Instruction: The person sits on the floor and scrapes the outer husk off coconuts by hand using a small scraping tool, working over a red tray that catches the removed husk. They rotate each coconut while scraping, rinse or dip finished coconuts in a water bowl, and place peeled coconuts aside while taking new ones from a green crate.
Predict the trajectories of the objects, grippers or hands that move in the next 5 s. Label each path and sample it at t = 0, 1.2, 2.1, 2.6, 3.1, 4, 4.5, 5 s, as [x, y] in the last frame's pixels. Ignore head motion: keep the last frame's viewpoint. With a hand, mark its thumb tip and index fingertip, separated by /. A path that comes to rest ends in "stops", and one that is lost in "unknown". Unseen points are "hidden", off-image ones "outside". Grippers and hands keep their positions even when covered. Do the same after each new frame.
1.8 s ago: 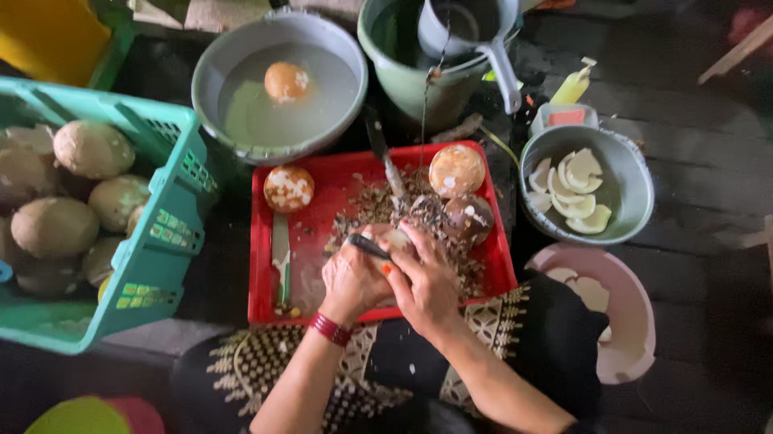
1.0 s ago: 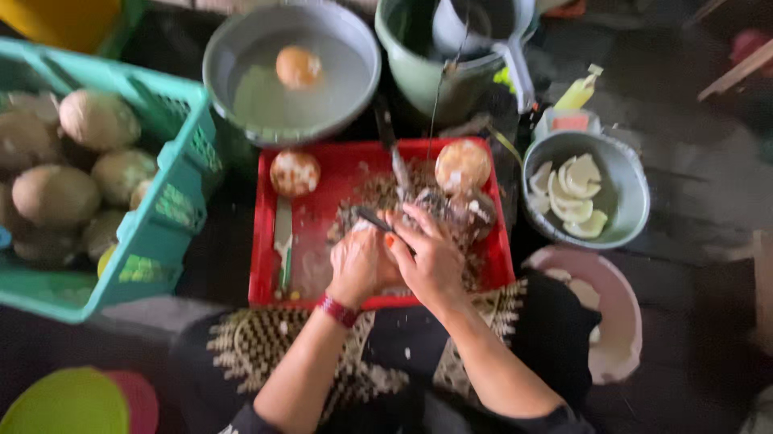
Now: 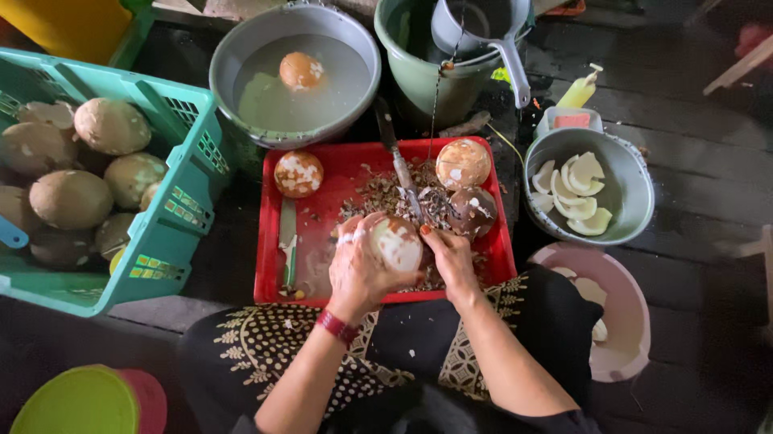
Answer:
small metal peeler: [417, 211] [410, 208] [368, 230] [403, 198] [403, 218] [407, 210] [415, 217] [399, 220]
left hand: [413, 282]/[376, 217] [411, 256]/[383, 209] [419, 261]/[412, 217] [409, 274]/[391, 217] [408, 261]/[390, 202] [409, 272]/[388, 216] [416, 266]/[396, 217] [410, 267]/[391, 206]
right hand: [431, 225]/[424, 227] [420, 229]/[415, 224] [407, 237]/[406, 222] [411, 220]/[405, 222] [412, 235]/[415, 225] [411, 223]/[408, 219] [420, 221]/[413, 217] [409, 227]/[408, 226]

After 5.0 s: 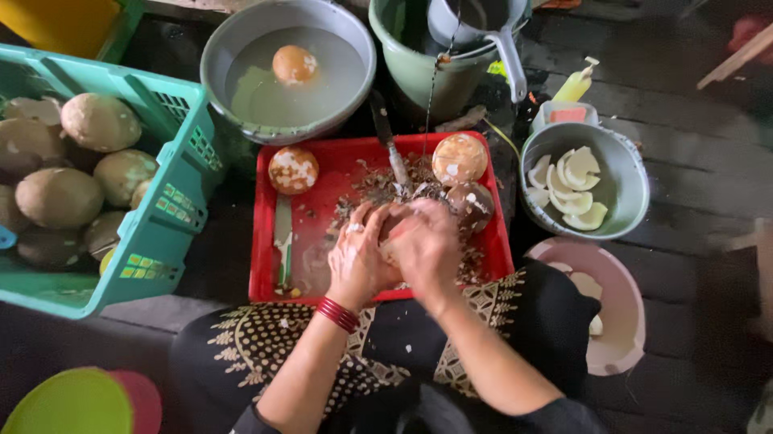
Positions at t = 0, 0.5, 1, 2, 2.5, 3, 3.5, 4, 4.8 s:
small metal peeler: [395, 216] [375, 220] [409, 205] [398, 225] [406, 206] [412, 204] [418, 183] [388, 230] [406, 213]
left hand: [407, 264]/[387, 203] [407, 252]/[383, 211] [412, 266]/[390, 208] [415, 258]/[386, 201] [410, 270]/[384, 211] [407, 269]/[400, 212] [407, 274]/[379, 207] [415, 252]/[383, 200] [414, 261]/[383, 212]
right hand: [405, 223]/[405, 222] [402, 234]/[400, 213] [413, 209]/[400, 205] [410, 227]/[413, 213] [409, 216]/[406, 205] [419, 219]/[419, 218] [426, 213]/[415, 207] [413, 234]/[407, 214] [411, 233]/[408, 216]

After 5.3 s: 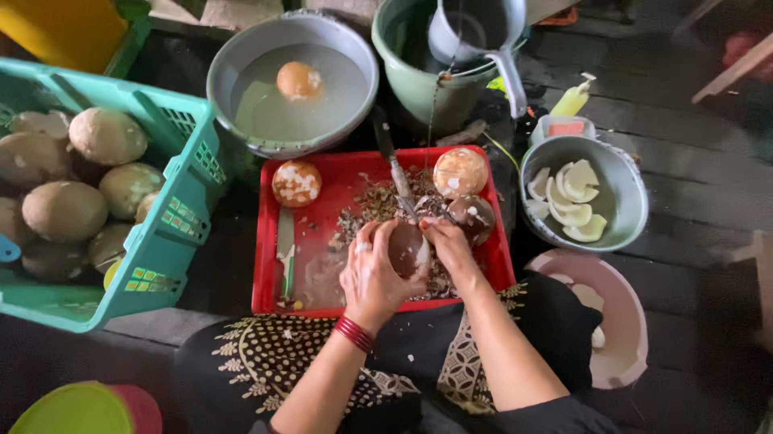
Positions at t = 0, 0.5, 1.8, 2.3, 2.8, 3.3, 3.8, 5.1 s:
partly peeled coconut: [403, 251] [392, 252] [405, 250] [391, 246] [386, 250] [395, 247] [399, 250] [391, 246]
small metal peeler: [412, 215] hidden [432, 203] [413, 224] [370, 253] [402, 203] [411, 216] [406, 215]
left hand: [419, 280]/[393, 223] [412, 256]/[393, 211] [416, 288]/[393, 224] [411, 281]/[389, 219] [408, 253]/[392, 208] [405, 279]/[385, 225] [409, 283]/[394, 217] [406, 283]/[380, 221]
right hand: [419, 232]/[411, 227] [413, 241]/[408, 232] [432, 223]/[418, 226] [417, 239]/[413, 229] [395, 248]/[395, 233] [406, 226]/[396, 225] [415, 230]/[408, 230] [413, 236]/[407, 224]

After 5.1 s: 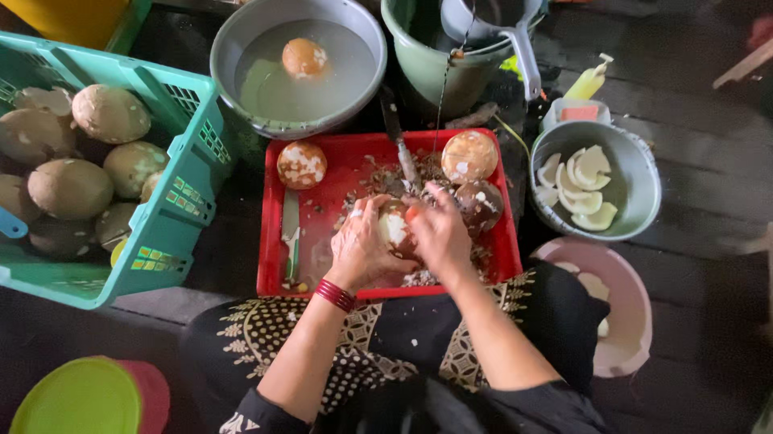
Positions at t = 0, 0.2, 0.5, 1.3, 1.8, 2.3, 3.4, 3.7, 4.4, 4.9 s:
small metal peeler: [412, 199] [412, 202] [413, 199] [371, 223] [403, 197] [412, 196] [407, 186] [408, 201] [381, 216] [407, 189]
left hand: [410, 268]/[385, 205] [411, 268]/[392, 203] [410, 270]/[398, 204] [421, 251]/[410, 203] [416, 256]/[386, 200] [413, 270]/[394, 200] [408, 268]/[392, 209] [411, 261]/[390, 204] [413, 269]/[394, 213] [408, 271]/[397, 208]

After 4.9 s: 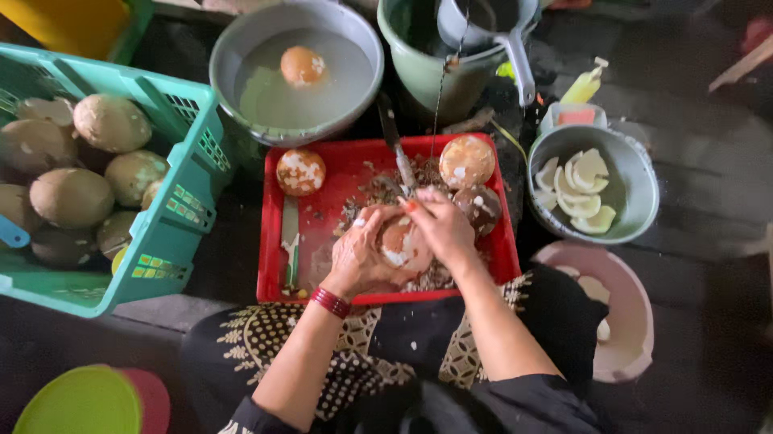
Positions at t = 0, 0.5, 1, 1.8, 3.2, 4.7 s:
small metal peeler: [406, 195] [423, 205] [413, 202] [422, 181] [435, 192] [413, 205]
left hand: [408, 278]/[396, 214] [415, 270]/[384, 215] [427, 258]/[399, 209] [424, 269]/[390, 211] [392, 275]/[426, 232] [407, 268]/[370, 209]
right hand: [414, 217]/[411, 221] [433, 216]/[416, 215] [419, 214]/[417, 212] [430, 215]/[415, 203] [441, 210]/[432, 205] [422, 222]/[411, 219]

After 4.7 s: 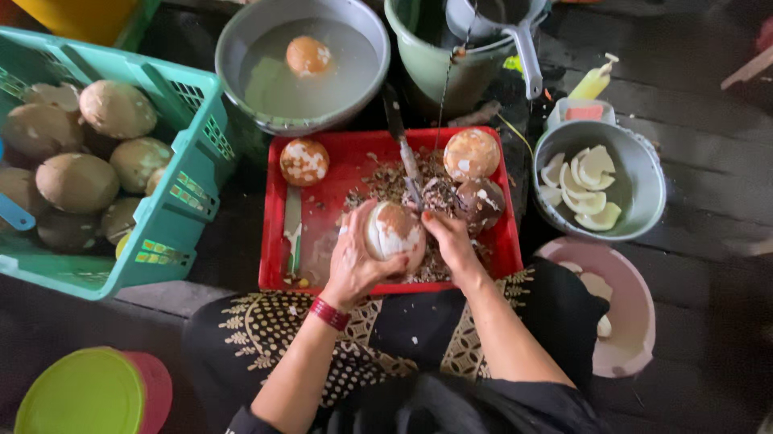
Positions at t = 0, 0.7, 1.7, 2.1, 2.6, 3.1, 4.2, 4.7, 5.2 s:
small metal peeler: [415, 197] hidden [419, 202] [396, 224] [424, 202] [414, 210] [415, 197] [427, 186] [418, 194]
left hand: [408, 259]/[372, 199] [415, 256]/[383, 204] [414, 266]/[406, 203] [418, 255]/[399, 192] [418, 266]/[407, 202] [424, 247]/[408, 195] [422, 256]/[401, 197] [420, 263]/[392, 193] [418, 260]/[401, 203]
right hand: [424, 213]/[413, 210] [400, 240]/[402, 215] [437, 212]/[425, 206] [414, 233]/[414, 215] [430, 213]/[425, 205] [418, 217]/[420, 206] [423, 208]/[423, 193] [431, 207]/[424, 191] [420, 213]/[411, 215]

